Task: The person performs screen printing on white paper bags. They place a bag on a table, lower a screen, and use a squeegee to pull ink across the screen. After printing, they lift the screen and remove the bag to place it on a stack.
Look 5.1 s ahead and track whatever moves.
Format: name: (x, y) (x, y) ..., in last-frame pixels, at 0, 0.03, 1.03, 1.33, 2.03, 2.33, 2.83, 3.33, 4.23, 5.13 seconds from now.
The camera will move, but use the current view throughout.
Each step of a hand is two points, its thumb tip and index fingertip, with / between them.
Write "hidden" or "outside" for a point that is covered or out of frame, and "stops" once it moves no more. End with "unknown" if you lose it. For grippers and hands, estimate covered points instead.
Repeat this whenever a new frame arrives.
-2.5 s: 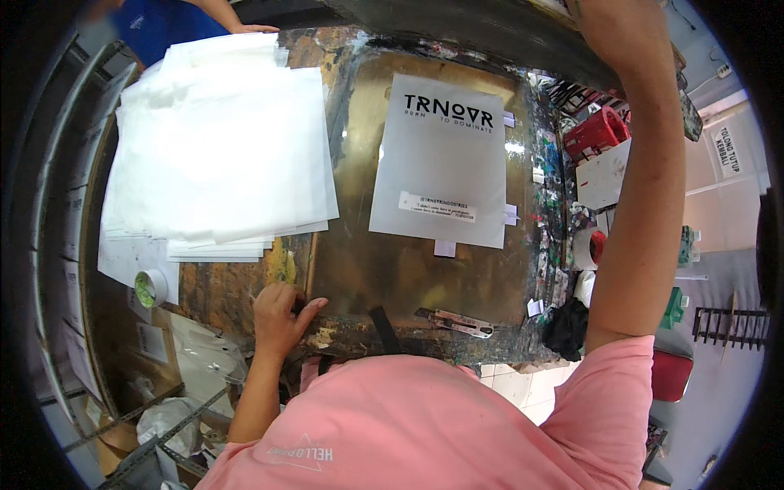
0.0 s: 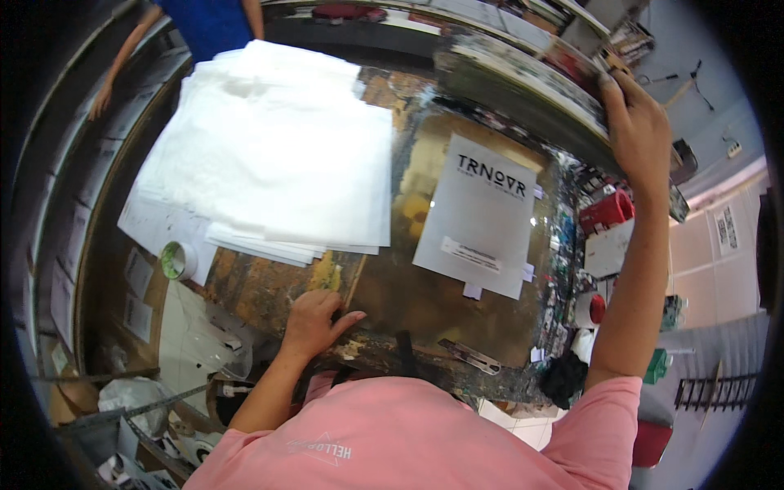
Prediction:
ink-stained screen printing frame: (539, 92) (537, 93) (553, 105) stops
right hand: (606, 75)/(610, 82) (605, 75)/(609, 83) (603, 77)/(605, 108) stops

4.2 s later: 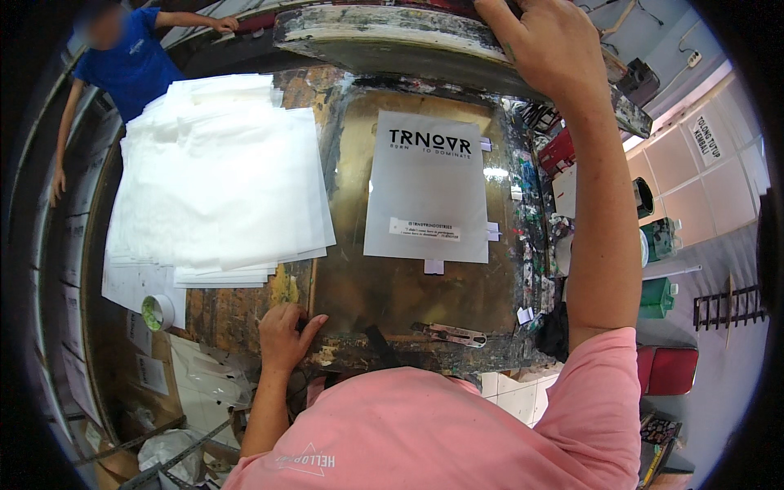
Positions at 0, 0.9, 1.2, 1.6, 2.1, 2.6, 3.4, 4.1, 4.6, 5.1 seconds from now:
ink-stained screen printing frame: (439, 51) (440, 51) (440, 49) (440, 47) (454, 64) (477, 71) (472, 73) stops
left hand: (324, 317)/(300, 322) (324, 317)/(299, 323) (323, 315)/(300, 321) (329, 236)/(314, 205) stops
right hand: outside/(514, 23) outside/(513, 24) outside/(514, 18) outside/(506, 21) outside/(516, 29) outside/(516, 39) outside/(514, 37) stops

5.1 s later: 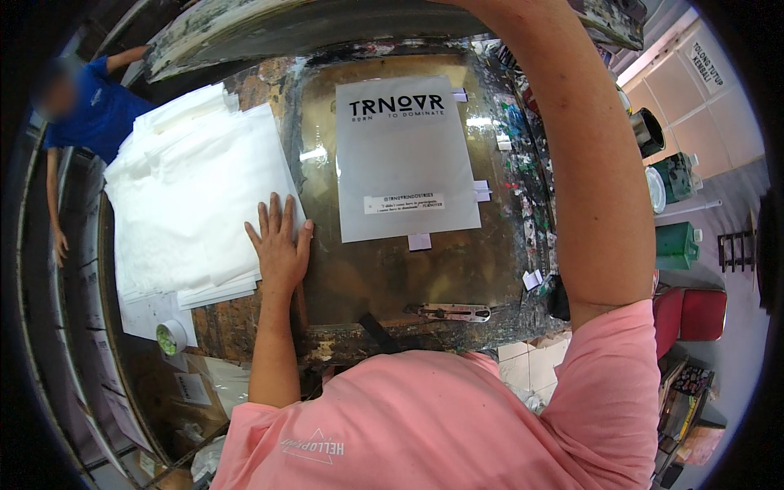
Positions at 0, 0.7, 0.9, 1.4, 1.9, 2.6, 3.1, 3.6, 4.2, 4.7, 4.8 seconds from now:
ink-stained screen printing frame: (358, 18) (367, 10) (370, 8) (376, 5) (379, 15) (396, 140) (396, 145) (391, 140) (397, 146) (397, 141) (401, 140)
wooden-handled squeegee: hidden hidden hidden outside outside (429, 226) (415, 225) (399, 140) (394, 66) (433, 233) (434, 229)
right hand: outside outside outside outside outside (418, 241)/(414, 213) (411, 240)/(413, 214) (392, 153)/(390, 132) (370, 72)/(383, 60) (407, 251)/(416, 227) (402, 250)/(409, 226)

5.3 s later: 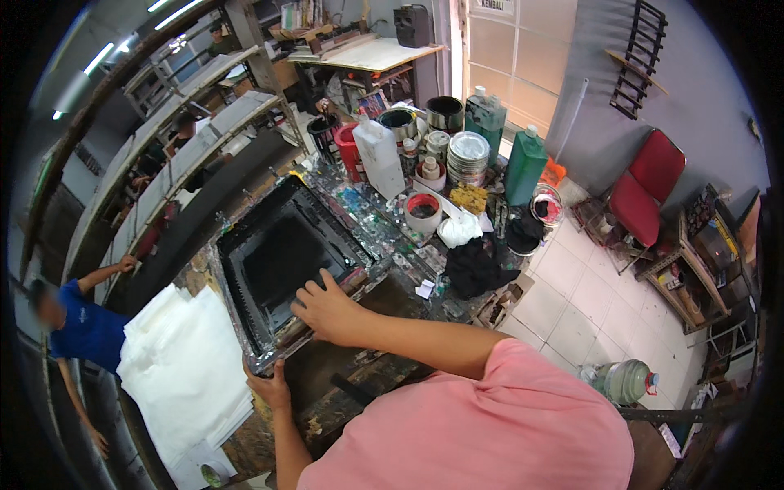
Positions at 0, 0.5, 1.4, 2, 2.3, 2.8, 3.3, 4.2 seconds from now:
tape roll with red core: (423, 211) (423, 211) (423, 215) (402, 276) stops
left hand: (281, 359)/(245, 352) (284, 361)/(245, 355) (296, 360)/(251, 357) (296, 356)/(253, 355) (289, 354)/(251, 351) (276, 388)/(259, 382) (307, 400)/(290, 395) (439, 312)/(424, 274)
right hand: (309, 332)/(298, 310) (417, 330)/(421, 319) (432, 237)/(430, 227) (419, 292)/(412, 282) (421, 297)/(417, 283) (419, 328)/(433, 328) (414, 335)/(427, 335) (419, 325)/(432, 326)

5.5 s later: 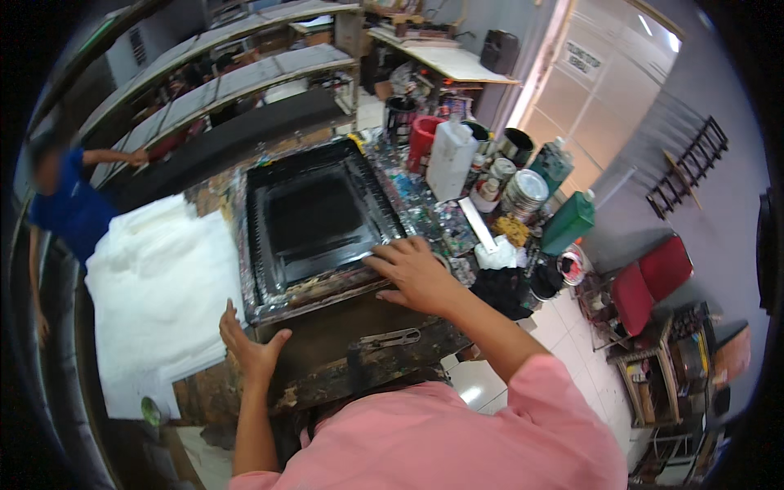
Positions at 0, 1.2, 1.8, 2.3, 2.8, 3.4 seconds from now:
ink-stained screen printing frame: (321, 223) (319, 222) (318, 223) (315, 192) (293, 117) (288, 110)
wooden-handled squeegee: (349, 282) (521, 182) (524, 176) stops
left hand: (289, 333)/(229, 303) (273, 328)/(238, 311) (278, 322)/(240, 305) (226, 262)/(187, 247) (171, 138)/(159, 135) (170, 120)/(160, 121)
right hand: (383, 295)/(374, 269) (550, 189)/(553, 181) (554, 167)/(555, 164) (456, 285)/(456, 271) (414, 175)/(423, 140) (429, 155)/(433, 130)

